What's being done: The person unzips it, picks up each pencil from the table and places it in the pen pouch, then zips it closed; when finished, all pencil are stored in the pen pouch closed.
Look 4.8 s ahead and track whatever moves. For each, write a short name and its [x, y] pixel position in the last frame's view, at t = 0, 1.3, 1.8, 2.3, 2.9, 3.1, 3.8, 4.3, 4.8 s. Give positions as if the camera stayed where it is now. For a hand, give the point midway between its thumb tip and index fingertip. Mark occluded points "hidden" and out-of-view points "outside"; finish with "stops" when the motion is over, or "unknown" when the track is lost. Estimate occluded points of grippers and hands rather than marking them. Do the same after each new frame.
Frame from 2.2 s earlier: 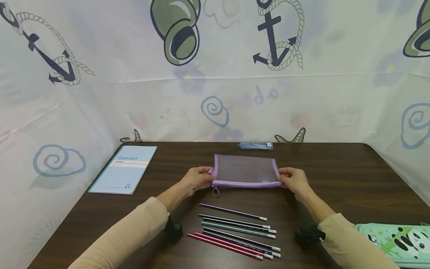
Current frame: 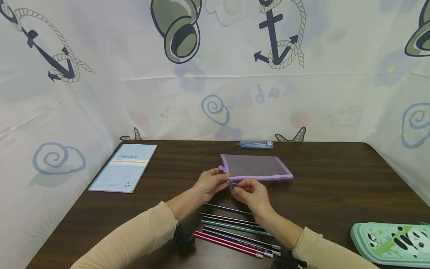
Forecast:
purple mesh zipper pouch: [255, 167] [251, 168] [241, 167] [235, 165] [230, 165] [230, 166] [234, 168] [237, 164] [240, 160]
left hand: [223, 172] [217, 173] [205, 172] [198, 170] [192, 169] [193, 170] [195, 170] [194, 166] [217, 176]
right hand: [231, 186] [240, 181] [254, 178] [262, 175] [267, 174] [266, 175] [261, 172] stops

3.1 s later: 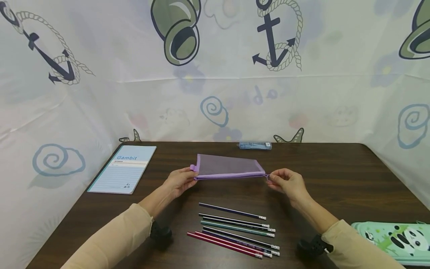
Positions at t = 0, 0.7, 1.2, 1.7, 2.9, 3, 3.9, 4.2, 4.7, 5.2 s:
purple mesh zipper pouch: [229, 167] [233, 169] [236, 165] [239, 161] [236, 164] [236, 164] [241, 170] [243, 172] [244, 172] [248, 173]
left hand: [192, 171] [194, 171] [193, 167] [216, 177] [233, 173] [235, 173] [236, 177] [234, 182] [232, 187] [226, 199]
right hand: [265, 176] [260, 173] [262, 173] [262, 170] [257, 169] [250, 170] [246, 170] [250, 169] [250, 171] [256, 173]

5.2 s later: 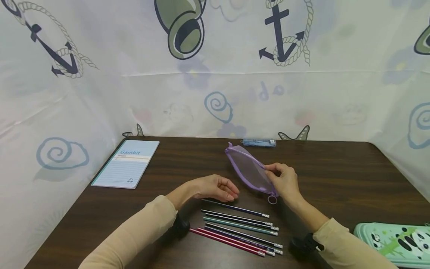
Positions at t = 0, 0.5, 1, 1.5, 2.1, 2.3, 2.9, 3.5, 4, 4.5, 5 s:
navy blue pencil: [236, 208] [236, 208] [237, 207] [237, 208] [233, 201] [233, 198] [239, 177] [249, 178] [252, 181] [254, 181] hidden
left hand: [229, 196] [228, 205] [228, 206] [227, 208] [224, 202] [222, 199] [234, 175] [241, 168] [243, 168] stops
right hand: [259, 170] [261, 171] [264, 171] [265, 170] [265, 170] [265, 170] [261, 171] [251, 173] [249, 175] stops

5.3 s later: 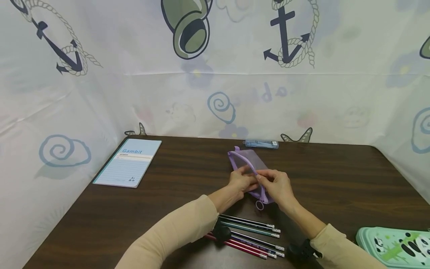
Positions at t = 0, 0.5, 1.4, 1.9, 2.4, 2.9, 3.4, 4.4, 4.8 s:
black and silver striped pencil: [239, 219] [239, 219] [239, 219] [234, 211] [228, 187] [247, 177] [254, 180] hidden hidden
left hand: [249, 172] [247, 187] [234, 216] [229, 210] [225, 185] [241, 171] [245, 170] [249, 170] [244, 172]
right hand: [251, 174] [257, 172] [259, 174] [262, 173] [261, 173] [257, 174] [255, 175] [255, 173] [260, 170]

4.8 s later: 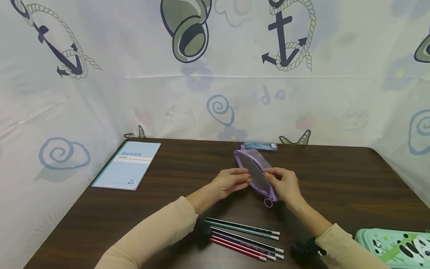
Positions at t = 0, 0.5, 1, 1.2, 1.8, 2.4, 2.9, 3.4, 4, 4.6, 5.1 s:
black and silver striped pencil: [243, 226] [243, 226] [243, 226] [243, 226] [241, 228] [230, 199] [240, 176] [250, 177] [253, 181] [257, 184] hidden
left hand: [243, 174] [237, 215] [237, 225] [237, 225] [234, 227] [227, 196] [236, 170] [244, 168] [246, 169] [247, 171] [249, 175]
right hand: [259, 172] [264, 168] [267, 168] [267, 167] [268, 167] [268, 167] [262, 170] [258, 173] [253, 177] [252, 179] [250, 178]

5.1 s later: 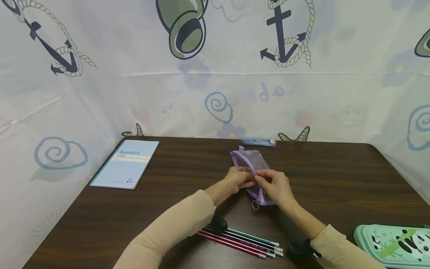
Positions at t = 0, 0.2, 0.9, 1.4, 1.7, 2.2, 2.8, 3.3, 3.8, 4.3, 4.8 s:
teal green pencil: [241, 233] [241, 233] [241, 233] [241, 233] [241, 233] [241, 226] [240, 214] [234, 184] [251, 179] [255, 181] hidden
left hand: [248, 173] [249, 174] [245, 186] [234, 220] [232, 226] [231, 224] [228, 213] [230, 183] [244, 172] stops
right hand: [249, 176] [249, 176] [254, 173] [255, 174] [257, 173] [260, 173] [262, 171] [262, 172] [256, 173] stops

